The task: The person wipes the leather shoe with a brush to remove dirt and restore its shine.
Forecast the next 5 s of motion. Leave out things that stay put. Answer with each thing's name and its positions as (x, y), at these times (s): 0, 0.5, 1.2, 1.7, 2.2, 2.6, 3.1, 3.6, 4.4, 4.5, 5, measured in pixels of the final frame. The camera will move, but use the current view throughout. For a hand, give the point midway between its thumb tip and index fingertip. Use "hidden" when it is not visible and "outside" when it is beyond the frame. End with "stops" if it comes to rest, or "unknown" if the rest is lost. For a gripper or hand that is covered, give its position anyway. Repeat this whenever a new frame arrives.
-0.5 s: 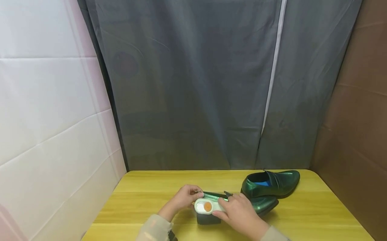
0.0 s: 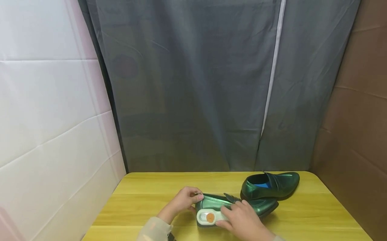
shiny green leather loafer: (229, 204) (231, 206) (232, 208) (232, 208) (232, 208) (232, 208) (232, 210) (234, 210) (236, 215) (236, 215) (237, 221)
white shoe brush with orange button: (212, 218) (219, 221) (239, 223) (244, 222) (248, 223) (254, 221) (264, 218) (276, 214) (285, 209) (284, 210) (280, 216)
left hand: (196, 196) (196, 197) (196, 197) (196, 197) (196, 198) (197, 198) (197, 198) (197, 198) (199, 204) (199, 204) (200, 209)
right hand: (212, 218) (221, 223) (240, 227) (244, 227) (249, 227) (256, 227) (263, 222) (276, 220) (286, 217) (285, 218) (280, 223)

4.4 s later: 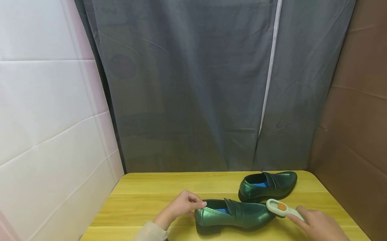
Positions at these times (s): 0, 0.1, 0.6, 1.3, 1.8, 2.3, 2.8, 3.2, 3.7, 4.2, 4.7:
shiny green leather loafer: (234, 215) (234, 215) (235, 221) stops
white shoe brush with orange button: (282, 208) (282, 209) (278, 215) (264, 221) (259, 219) (254, 216) (246, 212) (245, 210) (253, 210) (266, 214) (272, 215)
right hand: (283, 216) (282, 217) (277, 222) (264, 227) (259, 224) (252, 222) (245, 219) (243, 217) (251, 219) (263, 221) (271, 223)

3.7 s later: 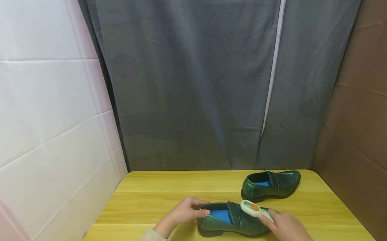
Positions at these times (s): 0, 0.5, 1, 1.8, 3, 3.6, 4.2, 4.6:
shiny green leather loafer: (236, 220) (236, 219) (236, 219) (237, 217) (239, 205) (237, 205) (237, 208) (236, 209)
white shoe brush with orange button: (256, 210) (268, 213) (274, 214) (278, 216) (279, 212) (278, 215) (279, 214) (281, 217)
left hand: (201, 207) (201, 205) (200, 206) (201, 203) (198, 196) (196, 198) (196, 206) (196, 205)
right hand: (253, 218) (266, 220) (274, 223) (278, 224) (278, 221) (278, 223) stops

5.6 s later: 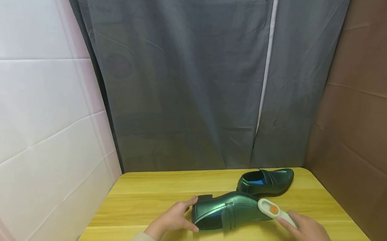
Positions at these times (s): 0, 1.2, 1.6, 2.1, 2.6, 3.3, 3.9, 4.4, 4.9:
shiny green leather loafer: (232, 210) (228, 213) (228, 216) (231, 204) (231, 204) (231, 203) (231, 201) (223, 222) (225, 218)
white shoe brush with orange button: (275, 211) (243, 204) (234, 206) (225, 210) (215, 213) (208, 216) (208, 211) (212, 205) (221, 203)
right hand: (273, 218) (243, 211) (235, 212) (225, 215) (216, 217) (210, 220) (208, 214) (213, 211) (221, 210)

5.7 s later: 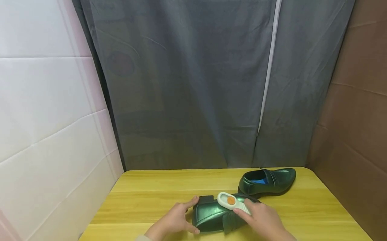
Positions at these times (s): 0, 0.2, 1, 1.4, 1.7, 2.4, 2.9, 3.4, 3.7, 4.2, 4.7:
white shoe brush with orange button: (232, 202) (234, 202) (251, 203) (261, 205) (266, 207) (275, 207) (273, 206) (265, 201) (262, 200) (255, 198) (245, 198)
right hand: (230, 209) (232, 210) (248, 211) (257, 213) (263, 215) (271, 216) (268, 213) (261, 209) (257, 209) (250, 206) (243, 206)

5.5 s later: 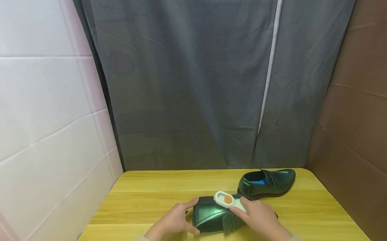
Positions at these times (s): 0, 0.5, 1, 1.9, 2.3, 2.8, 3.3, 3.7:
shiny green leather loafer: (229, 216) (225, 223) (232, 203) (233, 205) (234, 206) (230, 221) stops
white shoe brush with orange button: (229, 200) (217, 206) (207, 212) (214, 213) (223, 210) (227, 208) (228, 208) (231, 207)
right hand: (227, 208) (216, 212) (207, 217) (212, 216) (221, 217) (226, 216) (227, 215) (230, 216)

